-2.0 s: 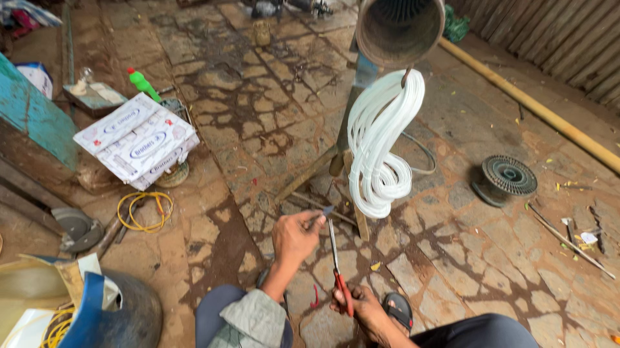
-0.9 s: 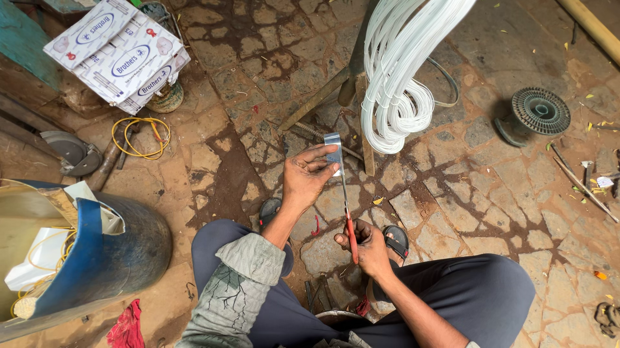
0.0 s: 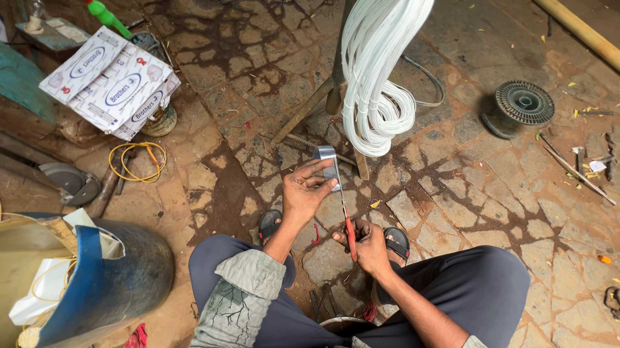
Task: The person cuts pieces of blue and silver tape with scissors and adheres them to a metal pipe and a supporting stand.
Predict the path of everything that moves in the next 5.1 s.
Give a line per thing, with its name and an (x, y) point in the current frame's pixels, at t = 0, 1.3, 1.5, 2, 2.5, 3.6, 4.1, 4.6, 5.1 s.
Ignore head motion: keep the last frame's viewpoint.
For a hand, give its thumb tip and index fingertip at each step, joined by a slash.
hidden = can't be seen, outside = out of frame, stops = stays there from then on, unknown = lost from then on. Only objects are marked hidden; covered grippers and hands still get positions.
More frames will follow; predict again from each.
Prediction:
silver translucent tape strip: (328, 166) (327, 172) (332, 182) (332, 188) (337, 192) (331, 189) (334, 191) (333, 200) (338, 207)

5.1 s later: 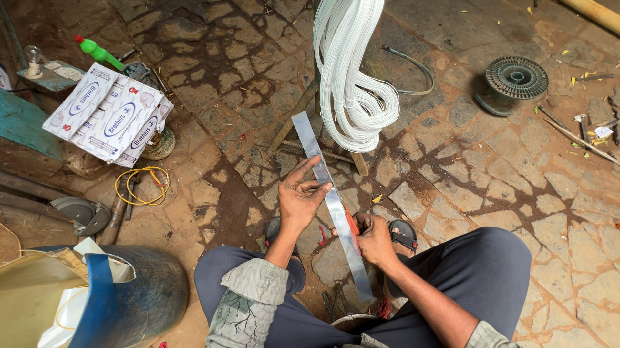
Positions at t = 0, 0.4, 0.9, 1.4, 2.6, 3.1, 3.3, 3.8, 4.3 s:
red-handled scissors: (350, 221) (348, 221) (349, 220) (349, 222) (361, 210) (337, 213) (351, 216) (330, 186) (340, 199)
silver translucent tape strip: (334, 205) (337, 219) (340, 222) (342, 229) (346, 214) (343, 180) (362, 178) (353, 181) (365, 195)
left hand: (330, 187)/(319, 159) (322, 177)/(314, 156) (327, 182)/(318, 160) (322, 178)/(315, 158) (337, 186)/(330, 166) (339, 175)/(345, 170) (354, 179)/(363, 168) (346, 179)/(349, 168) (366, 206)/(361, 191)
right hand: (339, 231)/(356, 237) (339, 234)/(356, 238) (342, 229)/(357, 235) (345, 233)/(357, 236) (353, 219)/(359, 218) (366, 214)/(353, 206) (360, 182)/(366, 182) (420, 167)/(419, 164) (375, 197)/(376, 191)

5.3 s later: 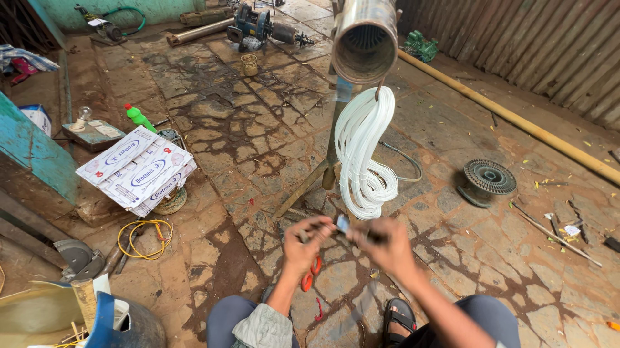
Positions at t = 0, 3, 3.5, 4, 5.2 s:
red-handled scissors: (310, 271) (308, 276) (308, 280) (309, 282) (308, 285)

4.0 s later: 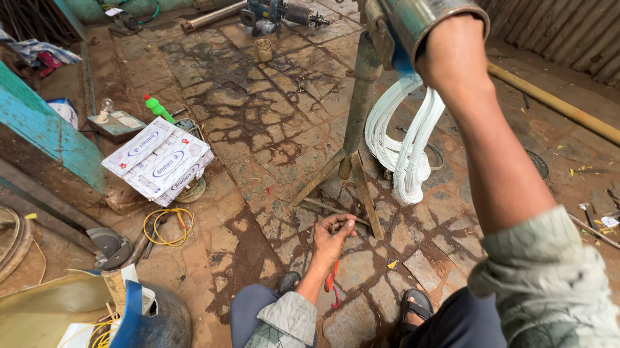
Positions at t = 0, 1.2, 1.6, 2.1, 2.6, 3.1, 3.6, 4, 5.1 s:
red-handled scissors: (331, 274) (331, 277) (331, 280) (332, 287) (331, 287) (332, 284) (334, 274) stops
metal pipe: (434, 19) (434, 19) (434, 19) (434, 19) (434, 19) (434, 19) (434, 19) (450, 29) outside
right hand: (422, 40)/(425, 34) (424, 37)/(429, 32) (424, 37)/(429, 32) (424, 39)/(428, 33) (424, 38)/(430, 31) (422, 38)/(432, 31) (428, 55)/(434, 56) (451, 55)/(470, 58) (348, 7)/outside

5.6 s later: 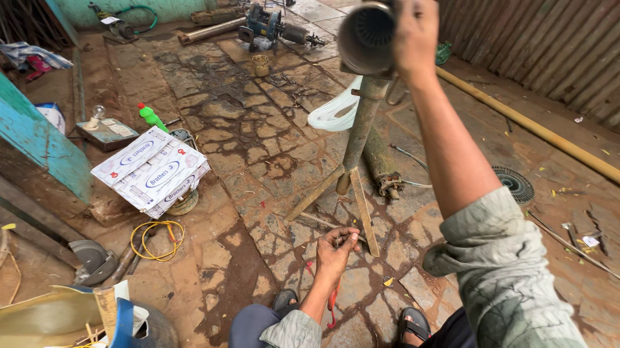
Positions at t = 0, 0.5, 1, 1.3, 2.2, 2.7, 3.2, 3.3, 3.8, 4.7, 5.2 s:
red-handled scissors: (333, 293) (335, 288) (333, 291) (331, 291) (334, 292) (332, 294) (333, 294) (334, 294) (333, 295) (339, 291) (366, 232)
metal pipe: (370, 35) (414, 41) (367, 22) outside (474, 38) (447, 59) stops
bunch of blue tape strips: (404, 84) (404, 84) (404, 84) (404, 84) (404, 84) (404, 84) (404, 84) (404, 84) (404, 84) (404, 84) (412, 104)
left hand: (357, 235)/(358, 232) (358, 235)/(359, 233) (357, 235)/(357, 233) (354, 234)/(356, 232) (358, 237)/(359, 234) (359, 236)/(360, 234) (360, 236)/(360, 234) (360, 237)/(361, 234) (359, 236)/(360, 234) (364, 235)/(365, 233) (371, 168)/(361, 170)
right hand: outside outside/(419, 22) (347, 16)/(330, 6) (365, 61)/(366, 50) (478, 68)/(481, 67) (427, 62)/(430, 57) (428, 64)/(433, 61) (426, 62)/(433, 60) (426, 68)/(426, 62) (416, 96)/(426, 91) (426, 118)/(419, 109)

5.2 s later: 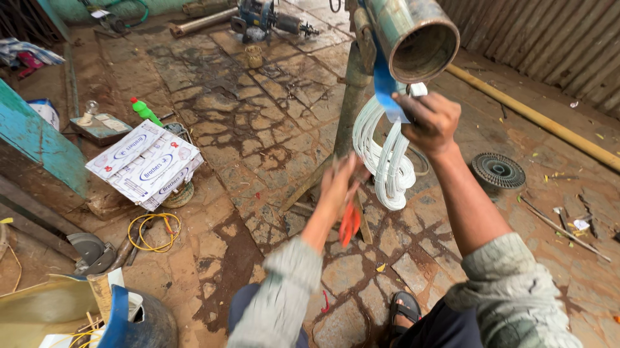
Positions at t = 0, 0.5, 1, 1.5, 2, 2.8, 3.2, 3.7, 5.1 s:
red-handled scissors: (350, 217) (365, 164) (329, 308) (353, 319) (395, 264) (406, 247) (365, 277) (349, 296) (355, 290)
bunch of blue tape strips: (387, 89) (381, 120) (327, 206) (276, 252) (354, 277) (351, 278) (309, 254) (296, 235) (310, 246)
silver translucent tape strip: hidden hidden hidden hidden (375, 255) (382, 252) (331, 244) (320, 222) (332, 232)
left hand: (353, 155)/(345, 158) (377, 75)/(399, 88) (332, 237)/(343, 243) (270, 241)/(282, 236) (366, 279)/(365, 278) (376, 287)/(374, 281) (338, 254)/(333, 243) (326, 240)/(321, 227) (341, 256)/(334, 232)
right hand: (403, 103)/(395, 95) (400, 156)/(390, 147) (343, 299)/(343, 285) (361, 338)/(351, 323) (375, 271)/(382, 267) (389, 251)/(396, 249) (361, 287)/(357, 288) (338, 314)/(348, 311) (342, 303)/(357, 308)

